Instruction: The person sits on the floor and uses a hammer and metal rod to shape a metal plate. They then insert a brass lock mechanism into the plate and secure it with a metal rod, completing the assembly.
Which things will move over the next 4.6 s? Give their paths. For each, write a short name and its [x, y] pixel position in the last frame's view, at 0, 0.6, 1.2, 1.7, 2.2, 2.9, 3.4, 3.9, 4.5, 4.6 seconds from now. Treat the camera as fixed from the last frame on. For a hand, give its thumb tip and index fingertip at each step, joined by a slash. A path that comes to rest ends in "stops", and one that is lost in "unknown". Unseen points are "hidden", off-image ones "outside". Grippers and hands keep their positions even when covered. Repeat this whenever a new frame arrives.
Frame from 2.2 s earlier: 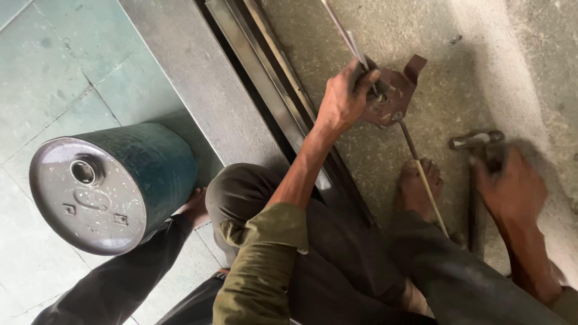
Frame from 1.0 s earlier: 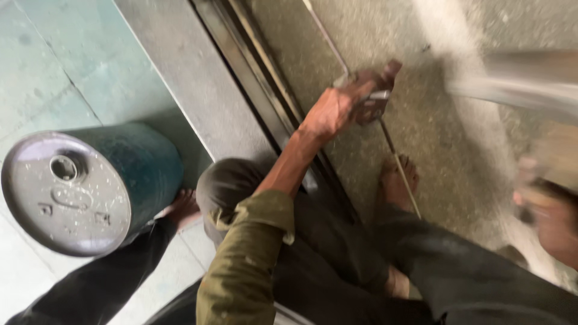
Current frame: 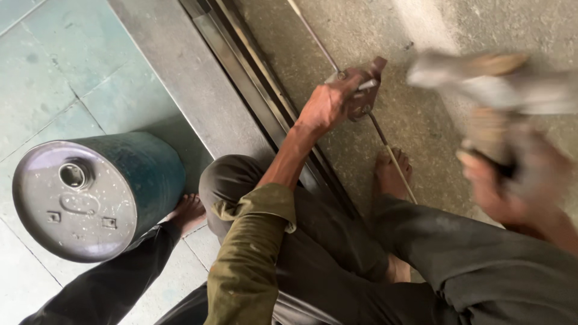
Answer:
ball-peen hammer with wooden handle: [492, 117] [468, 167] [449, 124] [464, 163] stops
red-brown metal plate with two attached rods: [361, 96] [365, 105] [364, 100] [440, 48] [528, 87] [511, 102] [515, 123] [523, 132] [538, 145] [533, 148]
short steel punch: [366, 86] [345, 66] [321, 88] [340, 83] [314, 97] hidden hidden hidden hidden hidden
small rectangular steel block: hidden [353, 102] [353, 102] [353, 102] [353, 102] [353, 102] [353, 102] [353, 102] [412, 78] [397, 92]
left hand: [355, 100]/[362, 78] [356, 82]/[354, 82] [322, 101]/[322, 85] [354, 94]/[342, 71] [329, 96]/[326, 104] [336, 87]/[310, 59] [301, 75]/[299, 72] [321, 93]/[343, 61] [345, 114]/[343, 88] [332, 121]/[335, 98]
right hand: [446, 152]/[448, 114] [461, 198]/[473, 171] [426, 108]/[444, 91] [439, 89]/[441, 88] [513, 124]/[511, 157] [499, 141]/[493, 156] [388, 162]/[395, 158] [519, 173]/[516, 190] [534, 173]/[521, 192] [533, 169]/[520, 177]

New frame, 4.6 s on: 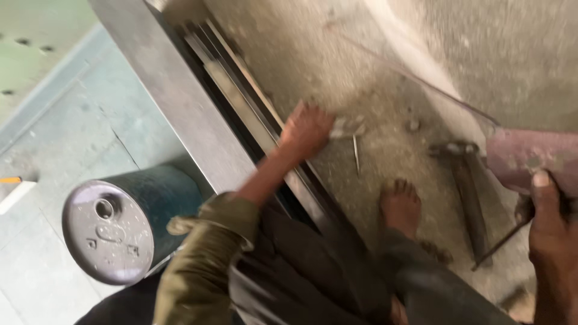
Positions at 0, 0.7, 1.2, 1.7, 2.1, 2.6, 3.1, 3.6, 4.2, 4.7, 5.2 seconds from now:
ball-peen hammer with wooden handle: [464, 185] [464, 185] [464, 185] [464, 185] [468, 155] [454, 160] [331, 168] [335, 145] [338, 144] [340, 142] [344, 139]
red-brown metal plate with two attached rods: [535, 162] [473, 84] [352, 127] [348, 120] [341, 121] [342, 123] [343, 116] [343, 121] [348, 120] [328, 129] [344, 125]
small rectangular steel block: [345, 127] [294, 171] hidden hidden hidden hidden hidden hidden hidden hidden hidden
left hand: [330, 139]/[331, 116] [337, 140]/[319, 102] [257, 103]/[273, 105] [333, 130]/[333, 129] [333, 136]/[331, 133] [333, 136]/[331, 136] [336, 133]/[326, 131] [337, 129]/[331, 127] [342, 126]/[332, 130] [320, 153]/[283, 129] [317, 121]/[317, 117]
right hand: [543, 183]/[532, 191] [458, 106]/[437, 103] [364, 134]/[371, 130] [355, 129]/[362, 129] [455, 177]/[485, 155] [474, 184]/[487, 161] [386, 169]/[377, 134] [392, 155]/[383, 124] [395, 151]/[383, 122] [399, 152]/[381, 126] [395, 158]/[380, 130]

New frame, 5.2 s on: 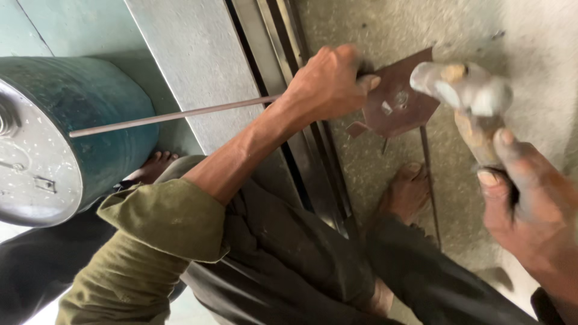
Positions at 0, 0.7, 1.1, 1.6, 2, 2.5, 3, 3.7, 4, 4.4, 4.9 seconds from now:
ball-peen hammer with wooden handle: [477, 126] [455, 119] [468, 106] [541, 165] [551, 222] [467, 129] [465, 134] [485, 136] [479, 128] [488, 142] [549, 96]
red-brown metal plate with two attached rods: [401, 97] [405, 86] [397, 85] [401, 80] [408, 74] [404, 90] [415, 81] [410, 90] [413, 87] [419, 83] [415, 81]
left hand: [372, 80]/[368, 75] [375, 70]/[361, 63] [384, 71]/[372, 74] [383, 72]/[363, 71] [387, 73]/[370, 71] [392, 73]/[370, 73] [394, 75]/[371, 66] [393, 80]/[370, 83] [393, 80]/[366, 73] [397, 83]/[376, 88] [397, 75]/[373, 73]
right hand: [474, 161]/[484, 123] [466, 152]/[465, 118] [481, 143]/[487, 106] [482, 168]/[489, 128] [468, 161]/[470, 124] [481, 169]/[483, 139] [474, 175]/[471, 144] [497, 172]/[507, 129] [487, 169]/[494, 140] [478, 166]/[479, 141] [470, 171]/[475, 152]

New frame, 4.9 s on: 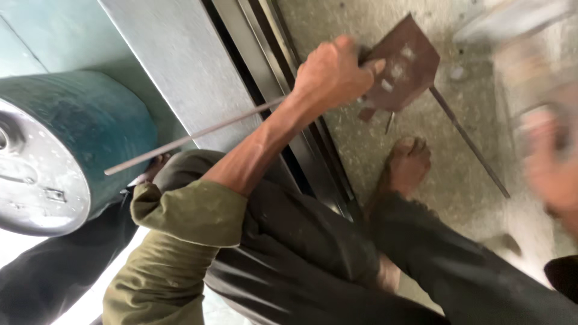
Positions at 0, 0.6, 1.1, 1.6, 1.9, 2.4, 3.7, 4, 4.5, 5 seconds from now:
ball-peen hammer with wooden handle: [528, 68] hidden hidden hidden hidden hidden hidden [565, 81] [435, 87] [440, 84]
red-brown metal plate with two attached rods: [399, 69] [413, 97] [383, 74] [383, 80] [386, 76] [382, 74] [378, 65] [379, 62] [382, 71] [387, 70]
left hand: [381, 65]/[359, 66] [392, 82]/[393, 75] [343, 87]/[366, 30] [351, 98]/[378, 33] [367, 115]/[363, 42] [368, 116]/[357, 39] [356, 79]/[349, 84] [356, 79]/[338, 74] [360, 83]/[353, 75] [364, 81]/[351, 74]
right hand: [464, 151]/[467, 132] [456, 155]/[456, 151] [473, 35]/[455, 23] [457, 13]/[423, 18] [414, 96]/[416, 48] [378, 91]/[388, 55] [462, 120]/[471, 97] [493, 163]/[514, 129] [462, 148]/[465, 113] [466, 149]/[472, 112]

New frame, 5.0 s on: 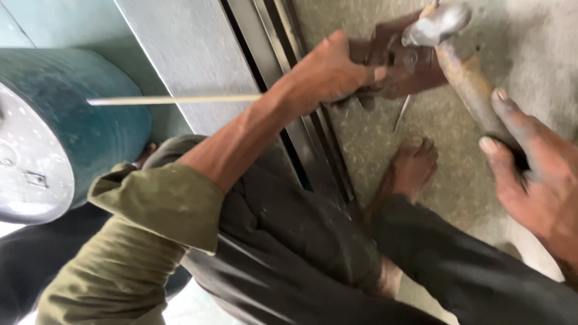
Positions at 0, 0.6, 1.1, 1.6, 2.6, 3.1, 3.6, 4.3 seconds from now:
ball-peen hammer with wooden handle: [465, 77] [458, 125] [476, 144] [505, 131] [494, 117] [484, 101] [503, 71] [475, 46]
red-brown metal plate with two attached rods: [406, 58] [400, 48] [407, 49] [401, 48] [390, 57] [389, 49] [409, 32] [420, 44]
left hand: [381, 68]/[366, 61] [388, 55]/[378, 20] [383, 64]/[373, 48] [370, 61]/[358, 37] [363, 66]/[350, 47] [367, 62]/[357, 36] [368, 34]/[377, 3] [383, 45]/[371, 54]
right hand: [487, 150]/[500, 109] [489, 163]/[499, 120] [491, 152]/[499, 114] [491, 143]/[504, 100] [483, 144]/[493, 103] [474, 132]/[479, 91] [482, 138]/[495, 95] [485, 146]/[489, 108]

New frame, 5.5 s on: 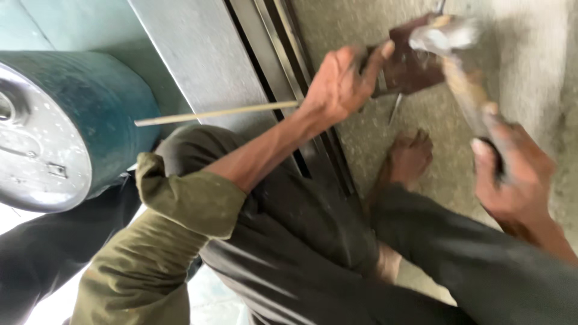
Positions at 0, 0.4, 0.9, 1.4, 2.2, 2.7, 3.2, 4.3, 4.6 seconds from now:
ball-peen hammer with wooden handle: [463, 81] [512, 175] [512, 175] [512, 175] [512, 175] [512, 175] [512, 175] [431, 124] [431, 103]
red-brown metal plate with two attached rods: [415, 56] [412, 89] outside [540, 26] outside [396, 105] [383, 77] [384, 99] [384, 88]
left hand: [370, 61]/[377, 36] [359, 79]/[385, 58] outside [528, 77]/outside [397, 2]/[391, 29] [307, 41]/[291, 43] [310, 68]/[293, 70] [319, 76]/[302, 76] [317, 69]/[301, 72]
right hand: [477, 135]/[485, 101] [553, 127]/outside outside outside/[556, 32] outside [419, 98]/[411, 88] [418, 76]/[431, 75] [453, 177]/[468, 147] [455, 164]/[467, 129]

